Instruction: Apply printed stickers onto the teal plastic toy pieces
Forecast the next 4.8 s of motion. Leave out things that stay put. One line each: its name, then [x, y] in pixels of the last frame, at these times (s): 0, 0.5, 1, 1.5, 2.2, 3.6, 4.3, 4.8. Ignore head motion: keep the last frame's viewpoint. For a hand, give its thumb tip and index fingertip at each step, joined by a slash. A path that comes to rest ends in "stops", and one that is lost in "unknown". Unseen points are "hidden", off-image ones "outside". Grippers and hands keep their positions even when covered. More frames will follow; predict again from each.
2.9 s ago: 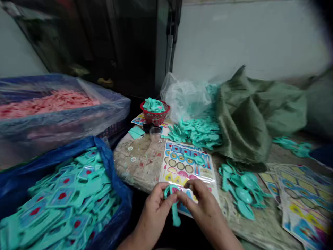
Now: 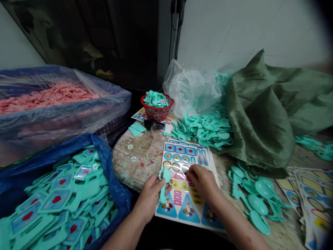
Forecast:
teal plastic toy piece with handle: [165, 183] [166, 183] [165, 183] [163, 186] [180, 207] [182, 212] [178, 212] [179, 213]
pink semicircle sticker: [180, 176] [180, 176] [178, 176] [184, 184] [185, 196] [179, 200] stops
left hand: [168, 177]/[168, 175] [169, 178]/[168, 175] [168, 177]/[168, 175] [166, 178]/[166, 176] [180, 205]/[182, 194] [180, 213]/[182, 198] [178, 214]/[179, 200] [178, 213]/[180, 201]
right hand: [188, 172]/[188, 175] [186, 171]/[187, 175] [183, 171]/[186, 174] [189, 180]/[193, 187] [190, 197]/[192, 201] [186, 203]/[191, 209] stops

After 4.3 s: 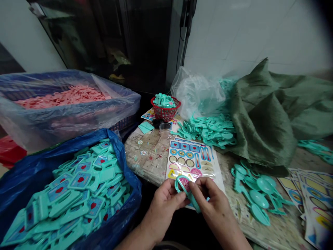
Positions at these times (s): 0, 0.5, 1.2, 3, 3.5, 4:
right hand: [190, 184]/[195, 191] [191, 184]/[196, 190] [191, 184]/[195, 190] [244, 180]/[235, 178] [224, 136]/[226, 134] [219, 146]/[221, 151]

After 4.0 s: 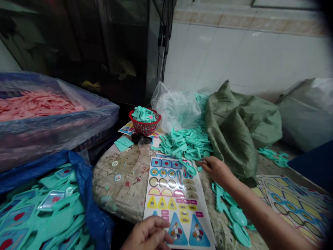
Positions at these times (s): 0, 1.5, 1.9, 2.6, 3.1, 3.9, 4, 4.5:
teal plastic toy piece with handle: hidden [160, 212] [161, 212] [161, 214] [160, 214] [174, 223] stops
pink semicircle sticker: [178, 194] [178, 194] [180, 192] [180, 194] [190, 199] [174, 213] [173, 215] [170, 216]
right hand: [199, 164]/[201, 168] [183, 189]/[186, 192] [179, 189]/[183, 192] [181, 189]/[184, 192] [189, 195]/[194, 200] [181, 212]/[185, 216] [178, 213]/[184, 217] [176, 215]/[184, 219]

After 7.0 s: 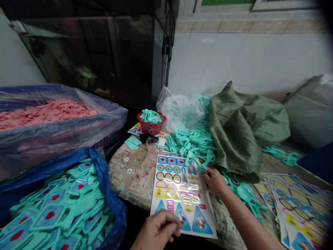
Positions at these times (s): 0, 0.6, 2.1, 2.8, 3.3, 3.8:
teal plastic toy piece with handle: [203, 168] [176, 204] hidden hidden hidden hidden
green woven sack: [243, 128] [243, 128] [243, 128] [246, 128] [258, 126] [240, 126]
left hand: [177, 226]/[180, 229] [175, 207]/[176, 199] [178, 201]/[174, 193] unknown
right hand: [202, 171]/[202, 177] [180, 180]/[179, 179] [226, 153]/[225, 155] [258, 156]/[259, 162] [265, 125]/[269, 137] [217, 167]/[212, 163]

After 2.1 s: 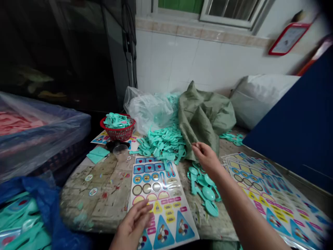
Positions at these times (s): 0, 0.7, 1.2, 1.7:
green woven sack: [203, 119] [206, 121] [211, 120] [201, 121]
right hand: [191, 148]/[191, 150] [216, 144]/[217, 149] [214, 119]/[218, 129] [183, 164]/[179, 161]

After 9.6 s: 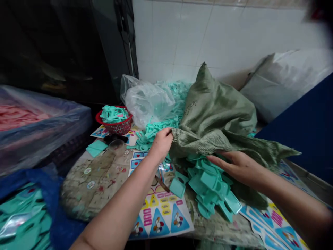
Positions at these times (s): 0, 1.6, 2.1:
green woven sack: [219, 125] [214, 114] [210, 111]
bunch of flat teal plastic pieces: hidden [204, 172] [201, 160]
left hand: [176, 132]/[181, 131] [195, 145]/[190, 140] [198, 141]/[194, 135]

